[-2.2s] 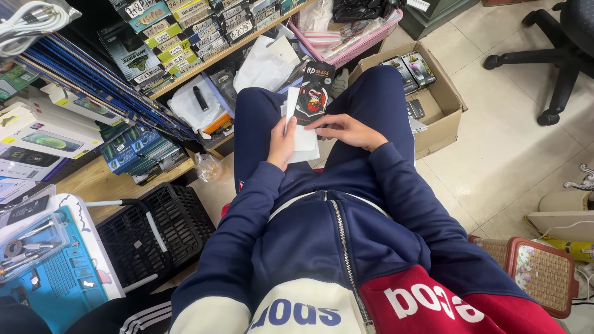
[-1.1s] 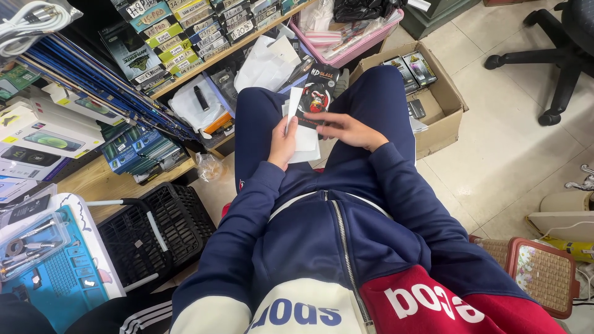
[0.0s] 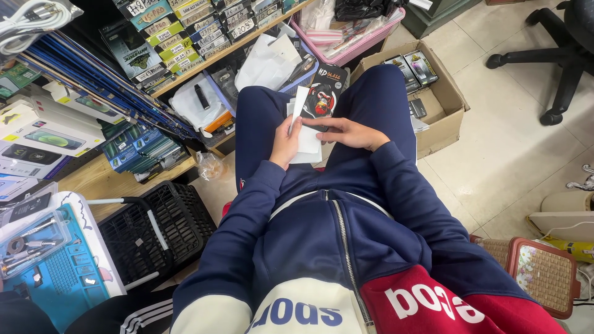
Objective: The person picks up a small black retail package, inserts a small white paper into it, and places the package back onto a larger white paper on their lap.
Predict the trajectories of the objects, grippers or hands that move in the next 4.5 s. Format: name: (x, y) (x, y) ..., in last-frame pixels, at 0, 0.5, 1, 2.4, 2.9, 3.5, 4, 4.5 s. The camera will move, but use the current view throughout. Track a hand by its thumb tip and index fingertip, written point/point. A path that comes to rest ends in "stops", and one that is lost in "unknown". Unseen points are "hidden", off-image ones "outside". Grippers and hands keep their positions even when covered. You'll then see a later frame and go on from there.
black HD Glass screen protector pack: (323, 96) (332, 105) (330, 97) (327, 99) (322, 94) (328, 100) (327, 98) (318, 93)
right hand: (313, 136)/(301, 121) (341, 92)/(345, 68) (315, 133)/(305, 117) (330, 101)/(329, 79) (317, 130)/(307, 115) (339, 93)/(347, 70) (338, 97)/(353, 64) (316, 129)/(305, 112)

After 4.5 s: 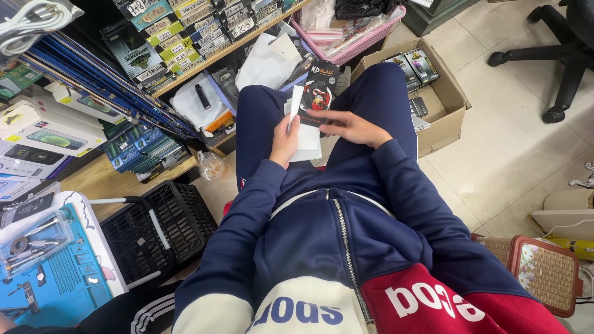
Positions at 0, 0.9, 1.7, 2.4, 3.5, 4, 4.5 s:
black HD Glass screen protector pack: (318, 92) (331, 101) (335, 104) (333, 107) (340, 92) (333, 95) (322, 104)
white paper sleeve: (295, 106) (305, 110) (309, 111) (316, 141) stops
stack of white paper sleeves: (307, 144) (311, 149) (312, 151) (303, 109) stops
left hand: (300, 116)/(303, 112) (310, 119)/(313, 116) (309, 123)/(315, 119) (314, 116)/(317, 115) (311, 119)/(316, 122) (311, 122)/(318, 123) (308, 118)/(314, 121)
right hand: (317, 128)/(305, 111) (327, 106)/(328, 76) (346, 88)/(362, 60) (330, 100)/(331, 100) (343, 88)/(342, 91) (344, 94)/(347, 76) (329, 108)/(326, 95)

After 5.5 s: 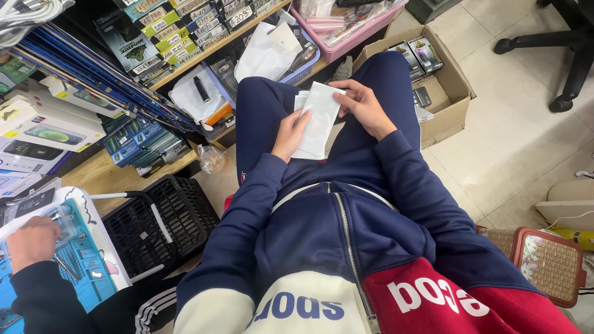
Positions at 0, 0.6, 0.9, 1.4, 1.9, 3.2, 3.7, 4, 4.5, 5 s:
white paper sleeve: (318, 119) (368, 67) (457, 66) (426, 115) (426, 109) (511, 121) stops
stack of white paper sleeves: (305, 148) (310, 126) (312, 127) (315, 127) (315, 127) (297, 113) (304, 114) (314, 122) (306, 145) (311, 158)
white paper sleeve: hidden (310, 128) (311, 130) (314, 129) (314, 130) (299, 121) (305, 121) (314, 124) (328, 104) (327, 119)
left hand: (312, 112)/(316, 112) (296, 105)/(318, 111) (303, 108)/(320, 114) (308, 110)/(324, 114) (308, 112)/(323, 113) (289, 105)/(293, 96) (297, 106)/(302, 97) (306, 110)/(312, 100) (300, 109)/(310, 102) (327, 120)/(324, 126)
right hand: (334, 95)/(330, 85) (397, 62)/(401, 50) (471, 85)/(473, 81) (419, 127)/(425, 124) (412, 113)/(420, 112) (318, 96)/(315, 81) (318, 103)/(324, 81) (329, 104)/(333, 96) (347, 90)/(353, 74) (347, 84)/(344, 92)

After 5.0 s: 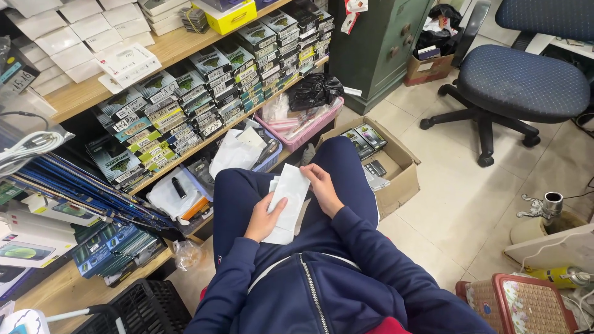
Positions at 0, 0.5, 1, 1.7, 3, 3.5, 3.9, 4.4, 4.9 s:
white paper sleeve: (289, 197) (289, 198) (290, 195) (289, 197) (271, 186) (267, 184) (271, 185) stops
black HD Glass screen protector pack: hidden hidden (305, 165) (316, 158) (291, 179) (288, 173) (291, 179) (289, 174) (293, 179)
left hand: (288, 198)/(286, 203) (291, 201)/(285, 206) (289, 199)/(285, 208) (285, 197)/(283, 204) (280, 192)/(282, 200) (275, 190)/(279, 195) (280, 193)/(283, 196) (276, 192)/(279, 193) (282, 193)/(285, 197)
right hand: (301, 167)/(300, 174) (297, 171)/(297, 172) (298, 168)/(299, 169) (320, 152)/(317, 154) (297, 170)/(296, 151) (284, 187)/(276, 180) (297, 170)/(301, 149) (281, 197)/(271, 186) (294, 173)/(300, 149)

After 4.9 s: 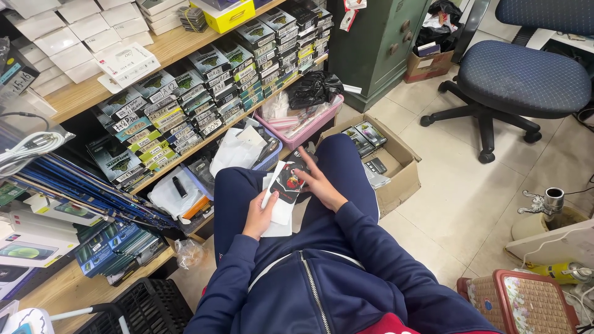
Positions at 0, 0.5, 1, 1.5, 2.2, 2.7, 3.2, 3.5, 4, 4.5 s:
right hand: (294, 171)/(299, 147) (281, 196)/(272, 183) (294, 171)/(297, 149) (283, 192)/(274, 180) (282, 205)/(269, 185) (296, 169)/(304, 145) (282, 196)/(272, 181) (294, 169)/(305, 143) (283, 202)/(272, 187) (297, 168)/(305, 145)

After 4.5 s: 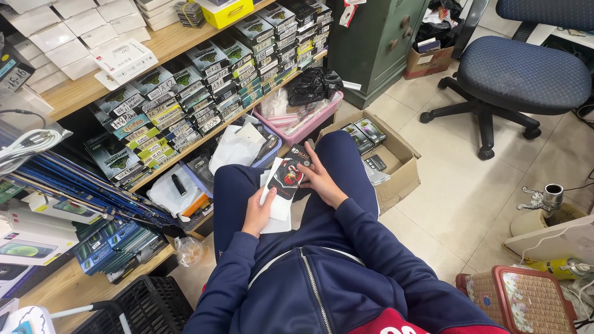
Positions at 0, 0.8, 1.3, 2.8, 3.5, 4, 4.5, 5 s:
black HD Glass screen protector pack: (291, 172) (287, 170) (278, 165) (286, 169) (292, 172) stops
right hand: (296, 165)/(305, 142) (296, 167)/(298, 147) (282, 191)/(274, 176) (282, 202)/(271, 180) (289, 177)/(291, 151) (285, 182)/(277, 169) (284, 189)/(279, 163) (289, 176)/(285, 159)

